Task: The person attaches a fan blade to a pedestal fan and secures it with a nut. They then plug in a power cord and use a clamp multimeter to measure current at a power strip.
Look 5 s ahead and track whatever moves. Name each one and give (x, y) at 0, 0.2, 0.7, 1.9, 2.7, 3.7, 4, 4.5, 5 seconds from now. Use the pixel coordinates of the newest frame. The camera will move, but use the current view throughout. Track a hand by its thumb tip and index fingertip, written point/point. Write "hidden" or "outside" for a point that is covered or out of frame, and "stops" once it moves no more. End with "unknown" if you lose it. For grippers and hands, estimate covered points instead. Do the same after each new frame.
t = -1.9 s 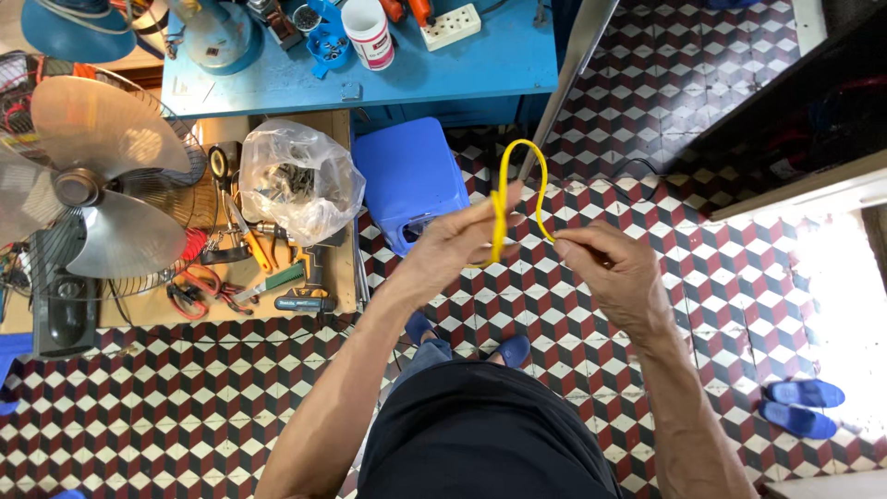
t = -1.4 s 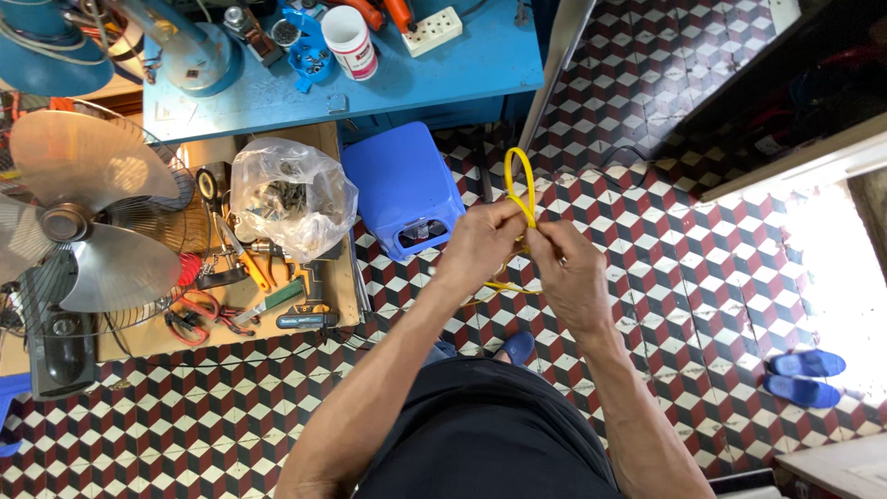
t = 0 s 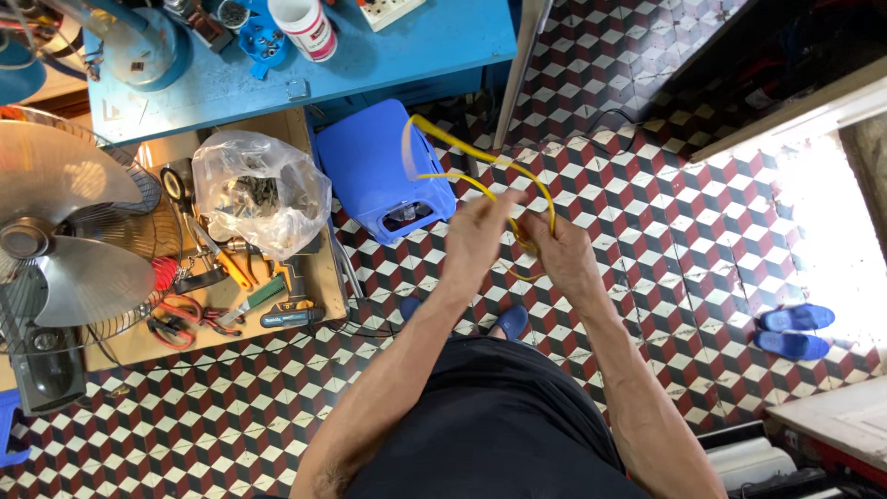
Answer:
yellow power cord with white plug: (518, 225) (503, 201) (495, 197) (499, 30) (470, 64) (396, 4) stops
left hand: (510, 190)/(515, 205) (483, 172)/(506, 183) (449, 142)/(473, 145) (394, 49)/(373, 41) (414, 58)/(387, 45) (267, 49)/(300, 60) (244, 32)/(260, 39) outside outside
right hand: (536, 222)/(527, 228) (534, 233)/(526, 227) (554, 274)/(558, 251) outside outside outside outside outside outside

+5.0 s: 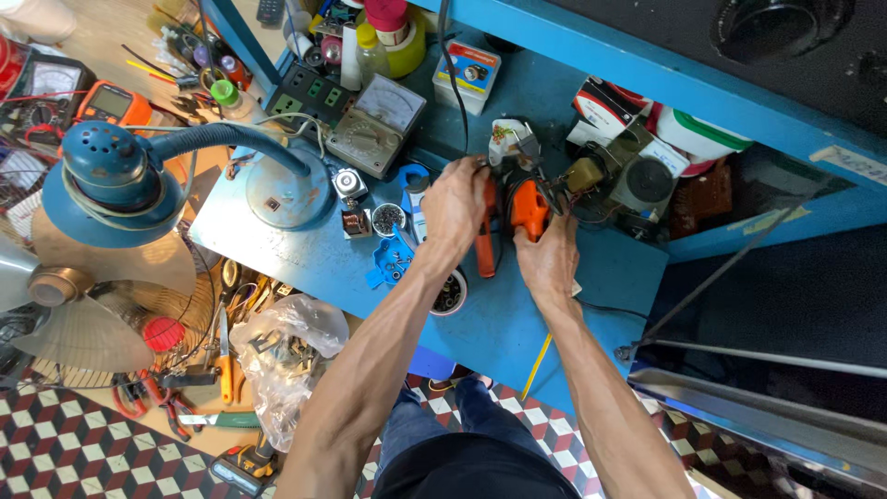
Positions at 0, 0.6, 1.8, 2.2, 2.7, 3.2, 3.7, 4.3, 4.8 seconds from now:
orange soldering gun: (485, 215) (486, 150) (496, 159) stops
blue clamp multimeter: (416, 197) (416, 197) (442, 231) (461, 206) (594, 383) (602, 407) (590, 395) (594, 395) (604, 380)
left hand: (483, 169)/(482, 159) (476, 100)/(470, 92) (448, 190)/(409, 143) (470, 185)/(418, 131) (524, 363)/(532, 333) (535, 402)/(546, 370) (543, 401)/(551, 367) (562, 409)/(566, 379) (603, 416)/(593, 398)
right hand: (518, 229)/(557, 193) (524, 218)/(572, 188) (555, 280)/(612, 250) (542, 321)/(576, 283) (587, 402)/(578, 360) (646, 411)/(585, 379) (641, 402)/(583, 369) (640, 402)/(593, 373) (630, 408)/(590, 386)

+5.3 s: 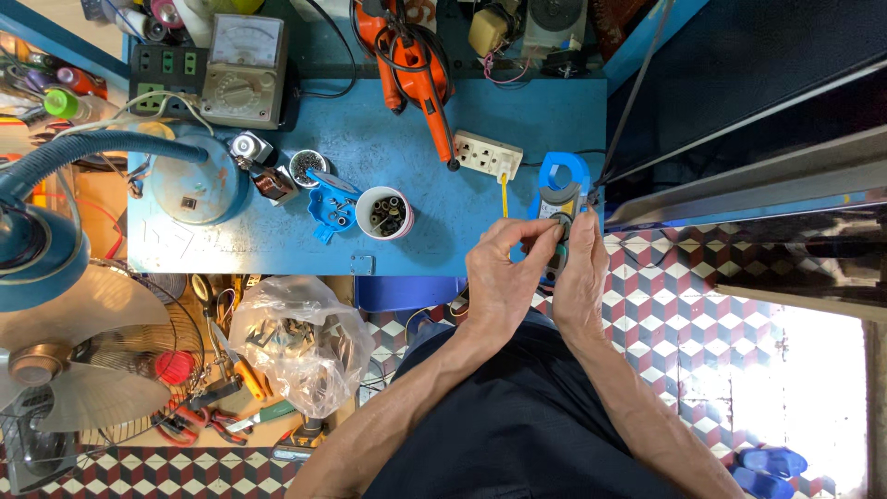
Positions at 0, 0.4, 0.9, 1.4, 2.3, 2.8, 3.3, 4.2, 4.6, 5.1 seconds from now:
white power strip: (486, 154) (486, 154) (486, 154) (486, 154) (455, 167) (464, 195) (465, 192) (470, 187) (474, 183) (482, 183)
blue clamp multimeter: (560, 205) (551, 248) (572, 293) (600, 250) (591, 215) (567, 208) (552, 205) (550, 206) (539, 200) (546, 208)
left hand: (555, 234)/(550, 222) (550, 251)/(552, 238) (541, 284)/(563, 273) (542, 235)/(541, 219) (517, 163)/(515, 163) (517, 162)/(515, 157) (517, 159)/(513, 155) (520, 152)/(519, 151) (526, 149)/(523, 146) (473, 220)/(468, 165)
right hand: (591, 218)/(558, 210) (592, 213)/(547, 229) (582, 237)/(542, 265) (635, 236)/(584, 241) (622, 200)/(574, 205) (592, 194)/(557, 206) (566, 189)/(540, 198) (550, 194)/(545, 185) (548, 178)/(521, 187) (544, 205)/(545, 213)

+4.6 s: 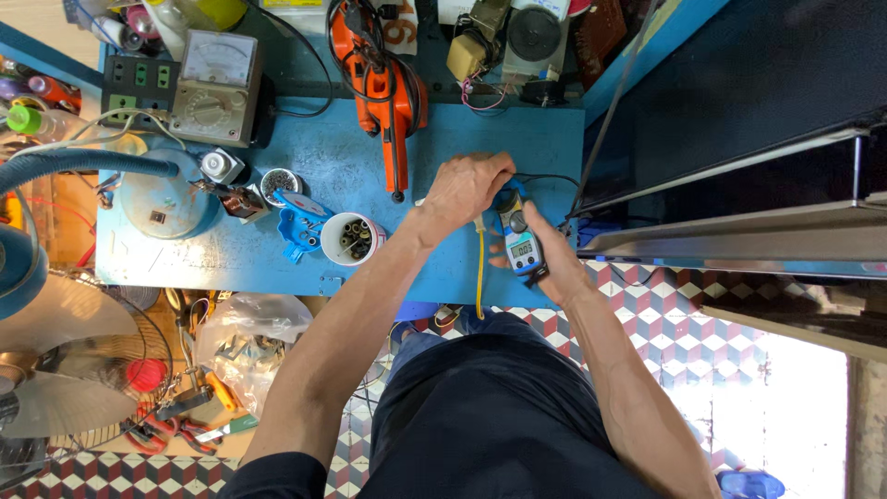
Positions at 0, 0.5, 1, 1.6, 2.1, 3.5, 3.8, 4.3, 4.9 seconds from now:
blue clamp multimeter: (517, 229) (525, 235) (526, 233) (532, 254) stops
left hand: (508, 174)/(505, 170) (452, 243)/(447, 189) (439, 209)/(446, 176) (446, 214)/(446, 181) (450, 255)/(443, 212) outside outside (45, 479)/(42, 469) (77, 444)/(87, 440)
right hand: (527, 206)/(502, 212) (524, 231)/(527, 238) (524, 251)/(560, 225) (511, 281)/(561, 245) (523, 309)/(583, 276) outside outside outside outside

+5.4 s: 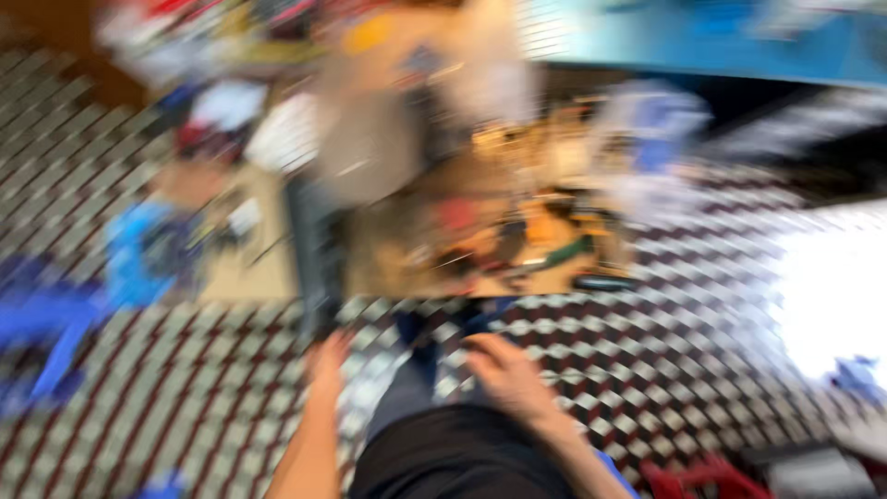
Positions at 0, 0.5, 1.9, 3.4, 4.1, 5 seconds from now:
left hand: (345, 324)/(345, 341) (342, 330)/(346, 333) (494, 309)/(485, 332) (652, 224)/(659, 237) (681, 208)/(677, 235) (709, 210)/(634, 179)
right hand: (472, 358)/(469, 341) (498, 339)/(499, 323) (502, 334)/(500, 319) (730, 215)/(707, 207) (726, 227)/(703, 219) (748, 210)/(714, 195)

